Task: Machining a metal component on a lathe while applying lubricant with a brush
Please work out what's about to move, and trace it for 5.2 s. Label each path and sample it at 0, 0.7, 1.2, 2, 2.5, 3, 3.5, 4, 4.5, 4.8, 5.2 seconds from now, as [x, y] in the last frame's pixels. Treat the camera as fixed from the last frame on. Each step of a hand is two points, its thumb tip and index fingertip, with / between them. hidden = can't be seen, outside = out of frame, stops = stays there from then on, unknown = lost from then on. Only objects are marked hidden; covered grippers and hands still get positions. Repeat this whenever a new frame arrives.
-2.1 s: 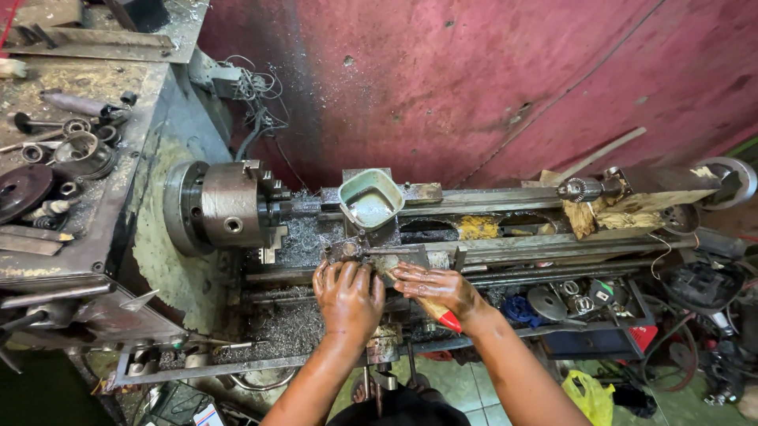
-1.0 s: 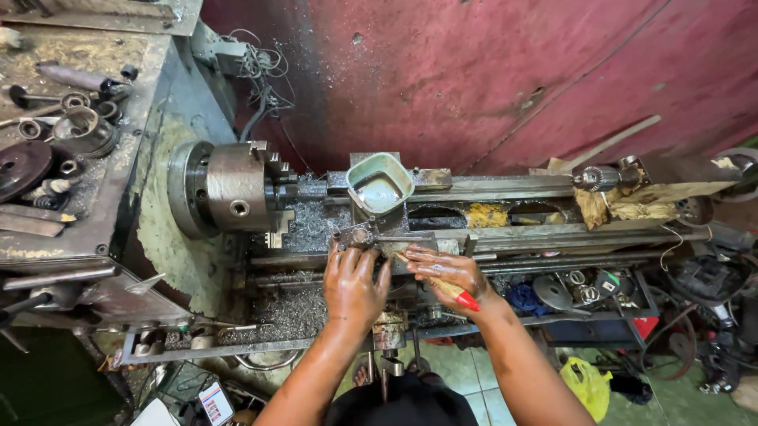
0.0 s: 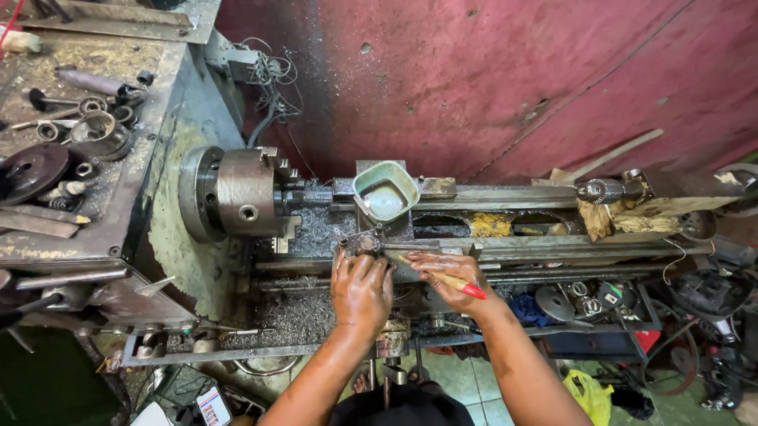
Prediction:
wooden paintbrush with red-tipped handle: [441, 275] [438, 242] [439, 247] [436, 266] [448, 286] [449, 292] [443, 291] [425, 317] [396, 332] [381, 342] [387, 321]
left hand: [391, 269]/[385, 266] [373, 226]/[375, 223] [374, 232]/[378, 231] [373, 233]/[373, 230] [365, 228]/[365, 224] [384, 271]/[379, 264] [384, 270]/[380, 265] [368, 281]/[379, 263] [356, 276]/[376, 266] [352, 270]/[376, 263] [347, 267]/[372, 262]
right hand: [417, 277]/[409, 274] [417, 245]/[415, 240] [417, 249]/[416, 244] [418, 270]/[413, 266] [429, 287]/[423, 286] [425, 289]/[422, 287] [422, 289]/[420, 288] [413, 308]/[405, 303] [380, 317]/[373, 313] [360, 326]/[355, 321] [373, 304]/[364, 301]

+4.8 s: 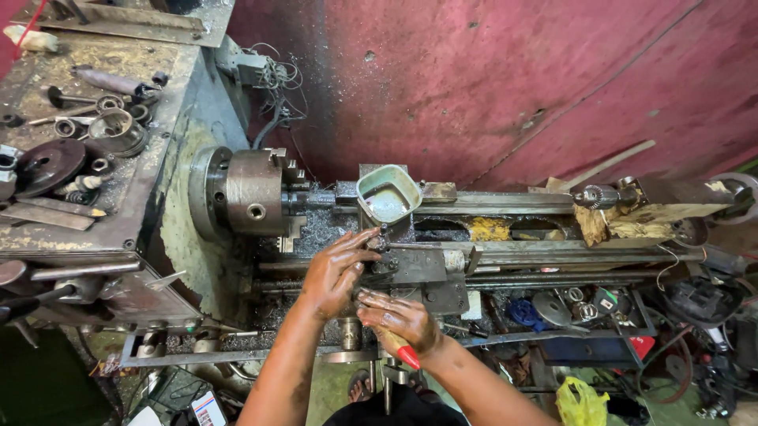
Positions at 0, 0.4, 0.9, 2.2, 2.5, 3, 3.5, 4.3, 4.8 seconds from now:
wooden paintbrush with red-tipped handle: [386, 335] [391, 315] [395, 310] [431, 316] [443, 303] [425, 288] [427, 290] [383, 273] [396, 265]
left hand: [358, 264]/[381, 259] [354, 261]/[377, 257] [356, 264]/[379, 259] [379, 278]/[367, 278] [378, 277]/[366, 273] [372, 285]/[362, 273] [370, 283]/[362, 253] [345, 273]/[345, 236] [340, 252]/[339, 225]
right hand: [366, 320]/[361, 314] [378, 299]/[368, 296] [379, 300]/[371, 293] [414, 312]/[412, 305] [430, 307]/[424, 299] [407, 288]/[406, 283] [411, 289]/[407, 285] [372, 275]/[366, 272] [381, 263]/[376, 260]

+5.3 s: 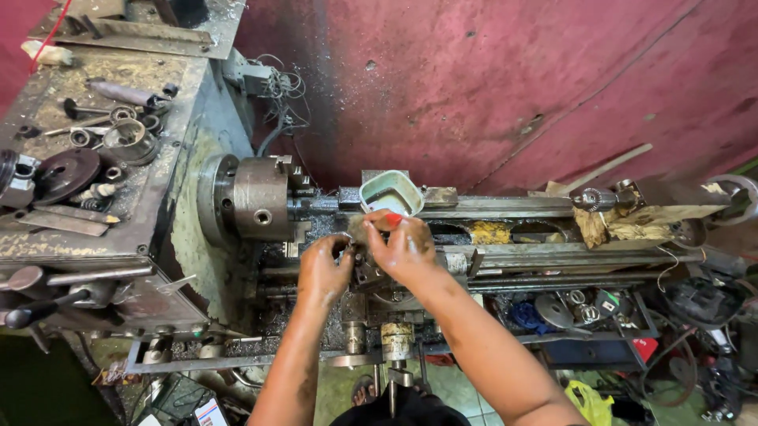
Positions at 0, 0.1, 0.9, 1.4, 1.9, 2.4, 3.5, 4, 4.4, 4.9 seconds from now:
wooden paintbrush with red-tipped handle: [377, 222] [385, 220] [438, 217] [437, 218] [438, 218] [455, 232] [438, 265] [438, 242] [442, 251] [428, 308]
left hand: [349, 258]/[346, 245] [349, 256]/[348, 244] [380, 222]/[383, 243] [378, 220]/[379, 242] [383, 220]/[384, 237] [380, 221]/[383, 231] [380, 220]/[381, 232] [380, 220]/[382, 230] stops
right hand: [371, 228]/[372, 235] [381, 224]/[379, 227] [423, 218]/[422, 215] [426, 215]/[427, 213] [421, 223]/[420, 223] [441, 233]/[439, 230] [426, 269]/[425, 266] [421, 248]/[420, 244] [433, 257]/[432, 252] [414, 307]/[415, 305]

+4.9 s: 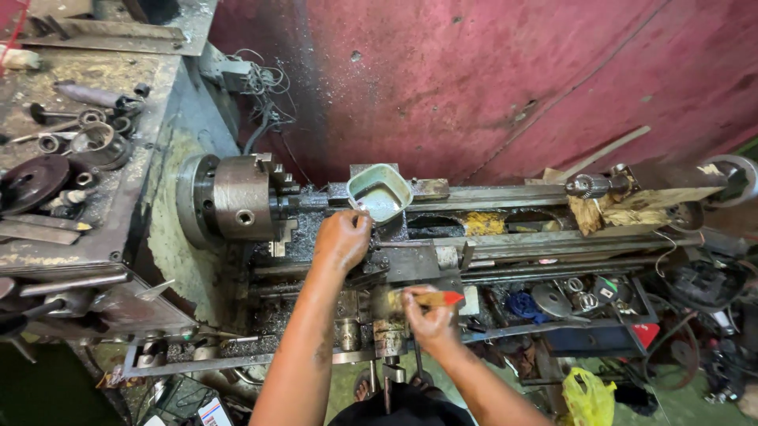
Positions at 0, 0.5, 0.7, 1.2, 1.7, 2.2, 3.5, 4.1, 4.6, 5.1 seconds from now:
wooden paintbrush with red-tipped handle: [419, 299] [468, 273] [470, 272] [462, 250] [456, 228] [425, 230] [431, 279] [427, 299] [425, 307] [428, 312]
left hand: [364, 214]/[367, 217] [365, 215]/[366, 223] [366, 215]/[367, 224] [365, 215]/[365, 224] [365, 213]/[366, 224] [365, 216]/[367, 227] [365, 220]/[363, 224] [362, 222]/[362, 220] [360, 233]/[370, 228] [331, 226]/[358, 222]
right hand: [405, 299]/[405, 296] [452, 275]/[457, 274] [456, 271]/[458, 267] [448, 255]/[450, 252] [444, 233]/[446, 229] [415, 235]/[415, 230] [415, 272]/[421, 271] [412, 287]/[417, 286] [416, 289]/[418, 299] [438, 309]/[429, 306]

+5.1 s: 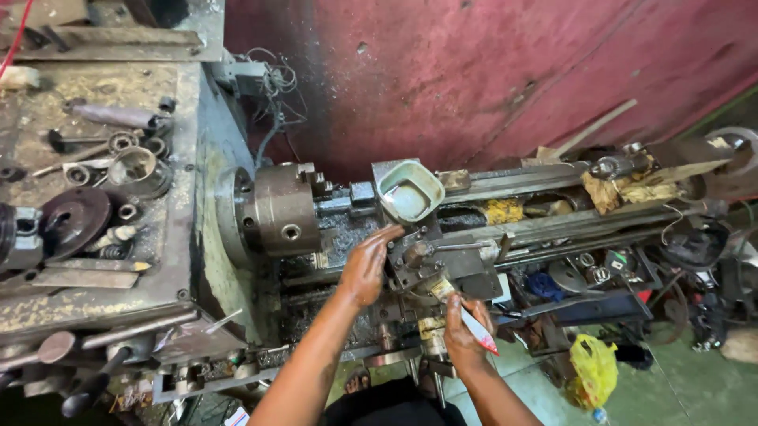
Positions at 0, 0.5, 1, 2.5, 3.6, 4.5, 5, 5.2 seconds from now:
wooden paintbrush with red-tipped handle: [464, 315] [470, 311] [446, 326] [449, 325] [446, 332] [453, 330] stops
left hand: [382, 243]/[404, 236] [384, 244]/[405, 241] [403, 271]/[404, 242] [421, 298]/[402, 247] [379, 275]/[375, 257] [360, 257]/[368, 253] [371, 248]/[372, 240] [372, 248]/[371, 237]
right hand: [474, 311]/[464, 309] [462, 296]/[457, 299] [423, 318]/[440, 307] [430, 310]/[442, 302] [426, 321]/[440, 310] [435, 321]/[441, 306] stops

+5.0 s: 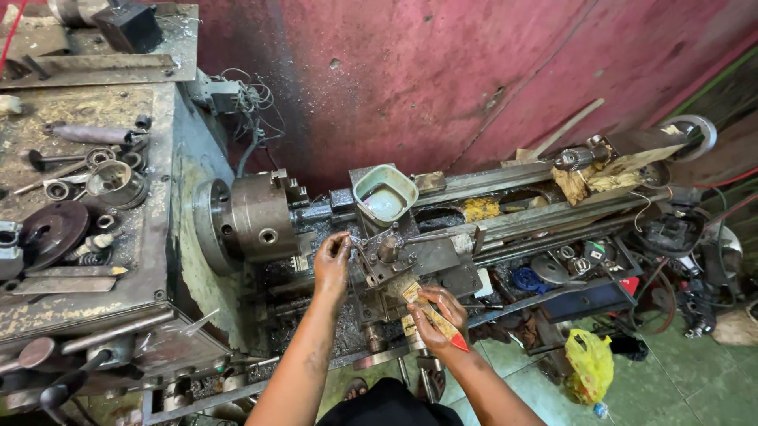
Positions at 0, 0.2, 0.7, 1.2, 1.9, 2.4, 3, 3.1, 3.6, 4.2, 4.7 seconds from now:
wooden paintbrush with red-tipped handle: [432, 314] [432, 316] [424, 325] [414, 313] [434, 309] [452, 291] [442, 257] [441, 253] [430, 229] [432, 223] [395, 196]
left hand: [349, 243]/[350, 234] [349, 242]/[348, 232] [345, 247]/[347, 241] [359, 275]/[358, 271] [358, 284]/[353, 269] [368, 281]/[356, 269] [366, 277]/[346, 257] [386, 276]/[355, 246] [395, 230]/[393, 223] [400, 207]/[397, 230] [395, 211]/[394, 225]
right hand: [412, 304]/[419, 293] [410, 307]/[417, 295] [403, 316]/[411, 307] [397, 314]/[409, 304] [416, 300]/[420, 295] [431, 285]/[436, 278] [422, 257]/[422, 247] [422, 257]/[423, 247] [411, 244]/[406, 233] [413, 226]/[411, 213] [386, 218]/[389, 221]

